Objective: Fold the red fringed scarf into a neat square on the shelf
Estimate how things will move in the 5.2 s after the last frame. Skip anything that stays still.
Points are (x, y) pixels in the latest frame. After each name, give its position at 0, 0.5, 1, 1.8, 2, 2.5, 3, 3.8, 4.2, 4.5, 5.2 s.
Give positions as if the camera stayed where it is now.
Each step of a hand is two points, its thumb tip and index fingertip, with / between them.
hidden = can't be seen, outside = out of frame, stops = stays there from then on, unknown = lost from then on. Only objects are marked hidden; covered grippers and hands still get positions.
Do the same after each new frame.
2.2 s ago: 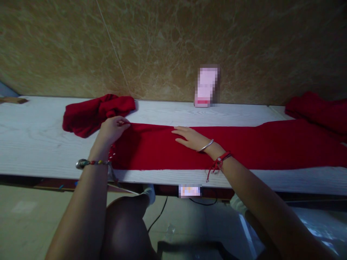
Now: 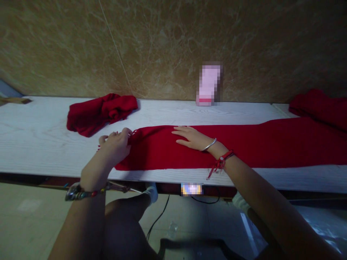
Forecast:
red fringed scarf: (219, 147) (219, 147) (219, 146) (218, 147) (218, 146) (215, 146) (212, 147) (215, 143) stops
left hand: (126, 144)/(131, 134) (114, 136)/(111, 136) (125, 136)/(121, 135) (127, 136)/(121, 128) (145, 142)/(142, 133) (123, 156)/(124, 143) (119, 144)/(127, 138) (115, 130)/(116, 118) (109, 133)/(111, 123) (120, 134)/(118, 120) (116, 128)/(116, 120)
right hand: (175, 141)/(170, 134) (176, 142)/(169, 134) (176, 142)/(169, 134) (177, 141)/(171, 133) (177, 140)/(171, 132) (147, 163)/(141, 151) (156, 150)/(139, 139) (161, 129)/(158, 129) stops

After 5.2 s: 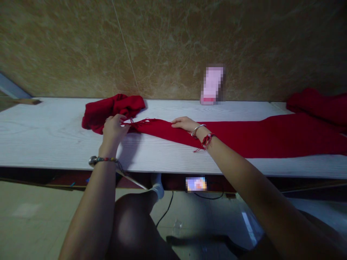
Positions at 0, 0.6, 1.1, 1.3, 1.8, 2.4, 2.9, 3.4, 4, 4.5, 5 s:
left hand: (127, 126)/(126, 118) (135, 127)/(135, 126) (144, 123)/(146, 123) (133, 118)/(123, 114) (151, 125)/(157, 115) (97, 139)/(98, 139) (116, 143)/(119, 141) unknown
right hand: (172, 126)/(167, 126) (171, 127)/(167, 125) (171, 127)/(167, 126) (171, 127)/(167, 126) (166, 128)/(160, 126) (163, 157)/(158, 158) (160, 159)/(154, 159) (169, 137)/(163, 131) (172, 139)/(168, 131) stops

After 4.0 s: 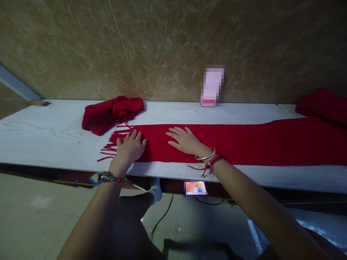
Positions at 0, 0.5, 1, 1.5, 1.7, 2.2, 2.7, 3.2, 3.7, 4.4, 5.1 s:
left hand: (143, 137)/(140, 133) (139, 131)/(143, 126) (133, 145)/(139, 145) (141, 146)/(142, 145) (138, 140)/(139, 142) (137, 126)/(144, 124) (137, 146)/(138, 138) (121, 156)/(132, 153) (123, 149)/(128, 149) (114, 156)/(121, 156) (112, 162)/(118, 160)
right hand: (168, 142)/(165, 134) (169, 141)/(166, 134) (169, 141)/(166, 134) (170, 140)/(167, 134) (170, 140)/(167, 135) (171, 142)/(166, 137) (160, 162)/(156, 157) (164, 160)/(158, 160) (170, 160)/(156, 153) (164, 160)/(159, 160) (167, 165)/(157, 163)

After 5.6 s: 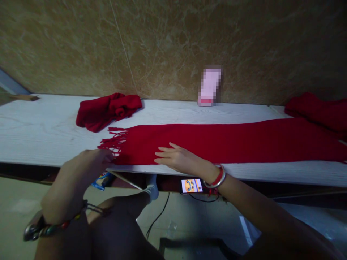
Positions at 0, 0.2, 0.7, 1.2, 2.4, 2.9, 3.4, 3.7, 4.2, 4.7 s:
red fringed scarf: (216, 144) (216, 144) (215, 144) (211, 144) (209, 143) (205, 142) stops
left hand: (106, 159)/(111, 159) (100, 155)/(111, 148) (151, 139)/(147, 130) (158, 130)/(149, 124) (171, 132)/(160, 123) (174, 144)/(164, 132) (183, 139)/(176, 129) (161, 132)/(150, 125) (170, 132)/(163, 124) (161, 131)/(151, 124)
right hand: (164, 162)/(154, 162) (164, 163)/(154, 163) (171, 160)/(165, 147) (201, 144)/(197, 133) (217, 135)/(216, 124) (246, 144)/(241, 134) (200, 140)/(197, 129) (199, 141)/(197, 130) (179, 138)/(179, 127) (245, 136)/(243, 128)

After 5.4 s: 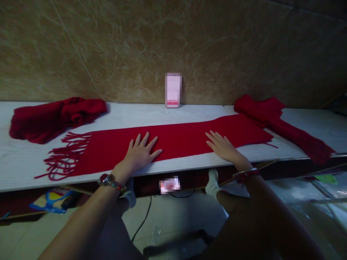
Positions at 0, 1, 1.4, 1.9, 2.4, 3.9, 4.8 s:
red fringed scarf: (171, 142) (173, 142) (174, 141) (177, 141) (193, 127) (176, 136) (165, 135)
left hand: (159, 150)/(155, 137) (170, 142)/(169, 133) (169, 128)/(171, 126) (177, 126)/(180, 125) (198, 99)/(200, 97) (172, 120)/(170, 113) (148, 116)/(147, 118)
right hand: (206, 143)/(203, 134) (190, 156)/(181, 154) (186, 153)/(180, 152) (190, 151)/(188, 155) (224, 122)/(216, 125) (209, 142)/(198, 134) (193, 115)/(191, 111)

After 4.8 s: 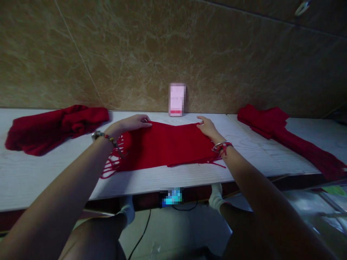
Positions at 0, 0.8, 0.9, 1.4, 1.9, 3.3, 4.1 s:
red fringed scarf: (168, 145) (166, 147) (168, 146) (167, 146) (191, 145) (196, 144) (196, 144)
left hand: (151, 126)/(150, 127) (152, 140)/(156, 132) (151, 141)/(154, 134) (151, 142)/(153, 133) (163, 148)/(163, 138) (153, 139)/(151, 139) (152, 133)/(152, 132)
right hand: (197, 125)/(194, 120) (178, 134)/(174, 128) (180, 134)/(178, 127) (180, 140)/(179, 130) (206, 138)/(201, 131) (159, 172)/(153, 170) (159, 170)/(157, 173)

